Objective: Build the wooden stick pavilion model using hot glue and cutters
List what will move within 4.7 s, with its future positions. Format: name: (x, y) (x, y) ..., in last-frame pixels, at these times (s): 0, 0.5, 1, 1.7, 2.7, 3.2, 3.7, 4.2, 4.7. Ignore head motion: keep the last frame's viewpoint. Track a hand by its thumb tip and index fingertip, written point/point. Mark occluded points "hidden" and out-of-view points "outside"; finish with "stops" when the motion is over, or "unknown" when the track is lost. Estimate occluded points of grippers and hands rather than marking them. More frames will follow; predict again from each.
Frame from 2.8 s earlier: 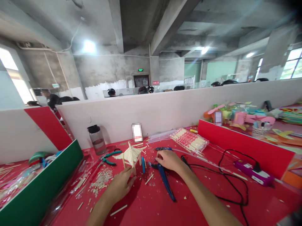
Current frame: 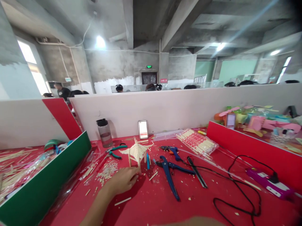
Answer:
left hand: (138, 176)/(140, 178) (137, 173)/(140, 172) (131, 172)/(136, 167) (131, 167)/(134, 168) (127, 161)/(130, 162) (135, 157)/(134, 157) (131, 154)/(130, 159) (134, 156)/(133, 159) (141, 167)/(138, 170)

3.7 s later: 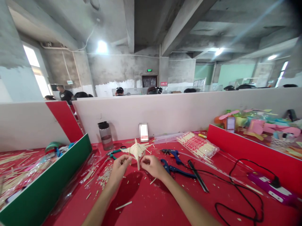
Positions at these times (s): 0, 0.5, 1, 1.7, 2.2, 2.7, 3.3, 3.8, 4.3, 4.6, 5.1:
short wooden stick: hidden hidden (140, 172) (149, 152) (137, 162) (132, 182) (136, 170) hidden hidden hidden hidden
short wooden stick: hidden hidden hidden hidden hidden hidden hidden hidden hidden (106, 162) (115, 162)
left hand: (132, 158)/(131, 162) (135, 159)/(134, 163) (142, 171)/(139, 174) (126, 200)/(125, 201) (132, 214)/(131, 210) (133, 183)/(130, 187) (137, 169)/(133, 175) (119, 165)/(118, 168) (102, 167)/(100, 170) (107, 162)/(103, 168) (117, 163)/(117, 164)
right hand: (142, 164)/(141, 167) (140, 187)/(139, 188) (142, 175)/(144, 179) (151, 156)/(152, 161) (135, 165)/(134, 167) (132, 188)/(132, 188) (135, 172)/(138, 169) (136, 175)/(138, 176) (139, 171)/(144, 180) (143, 176)/(147, 179) (144, 176)/(145, 176)

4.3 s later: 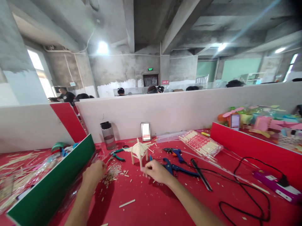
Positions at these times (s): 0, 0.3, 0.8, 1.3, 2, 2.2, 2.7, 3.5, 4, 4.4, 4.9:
short wooden stick: hidden (109, 161) (118, 161) (131, 173) (138, 166) (138, 166) (138, 165) (138, 166) (139, 167) (141, 162) (140, 167)
left hand: (105, 166)/(104, 169) (110, 161)/(106, 167) (120, 161)/(120, 163) (134, 169)/(131, 169) (137, 166)/(137, 167) (137, 164)/(135, 166) (136, 163)/(135, 167) (141, 167)/(141, 170) (140, 167)/(138, 170) (134, 159)/(131, 162) (135, 162)/(133, 162)
right hand: (141, 169)/(147, 179) (145, 175)/(150, 177) (147, 174)/(148, 174) (143, 175)/(142, 172) (138, 171)/(140, 173) (138, 169)/(140, 173) (139, 166)/(141, 173) (138, 169)/(136, 172) (138, 168)/(138, 174) (141, 165)/(142, 169) (140, 171)/(140, 173)

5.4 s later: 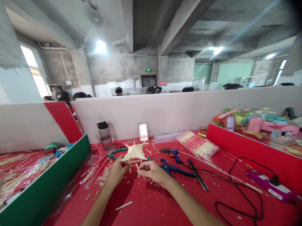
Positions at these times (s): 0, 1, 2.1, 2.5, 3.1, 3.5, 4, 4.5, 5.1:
short wooden stick: (137, 167) (141, 162) (136, 172) (137, 166) (142, 162) stops
left hand: (134, 165)/(129, 163) (133, 165)/(131, 161) (128, 162)/(129, 160) (131, 165)/(132, 167) (133, 176)/(127, 181) (141, 170)/(139, 177) (138, 165)/(139, 166) (139, 165)/(142, 163) (139, 164)/(141, 161)
right hand: (137, 172)/(139, 174) (139, 167)/(141, 167) (135, 176)/(134, 178) (136, 171)/(136, 172) (140, 166)/(141, 165) (141, 164)/(140, 163) (141, 164)/(140, 165) (141, 164)/(141, 167) (141, 161)/(141, 166)

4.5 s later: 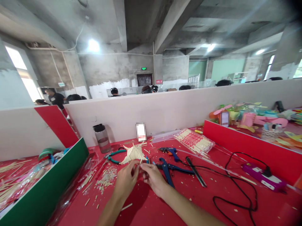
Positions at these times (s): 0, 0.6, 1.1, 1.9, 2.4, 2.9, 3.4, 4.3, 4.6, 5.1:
large blue-handled cutters: (168, 169) (168, 169) (168, 169) (168, 169) (168, 172) (155, 176) (154, 177) (152, 175) stops
right hand: (140, 165)/(139, 168) (140, 163)/(140, 168) (139, 163)/(140, 169) (146, 178)/(149, 178) (169, 177)/(168, 162) (154, 173)/(148, 166) (151, 173)/(145, 168) (152, 173)/(145, 165) stops

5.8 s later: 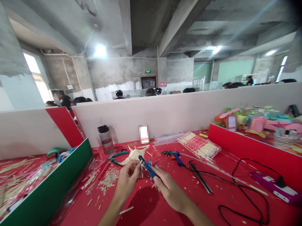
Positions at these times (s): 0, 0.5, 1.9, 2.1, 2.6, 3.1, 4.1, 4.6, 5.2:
large blue-handled cutters: (152, 174) (153, 173) (152, 173) (152, 173) (154, 171) (165, 166) (173, 172) stops
left hand: (142, 164)/(142, 167) (142, 166)/(144, 168) (142, 166)/(143, 169) (142, 166)/(143, 169) (141, 166)/(143, 168) (137, 163)/(136, 166) (139, 176)/(142, 177) (139, 175)/(143, 173) (138, 173)/(141, 175)
right hand: (154, 175)/(147, 166) (153, 175)/(145, 167) (154, 173)/(152, 181) (154, 173)/(153, 182) (155, 170)/(153, 177) (164, 168)/(165, 159) (161, 168)/(161, 162) (150, 179)/(148, 175) (152, 170)/(150, 172)

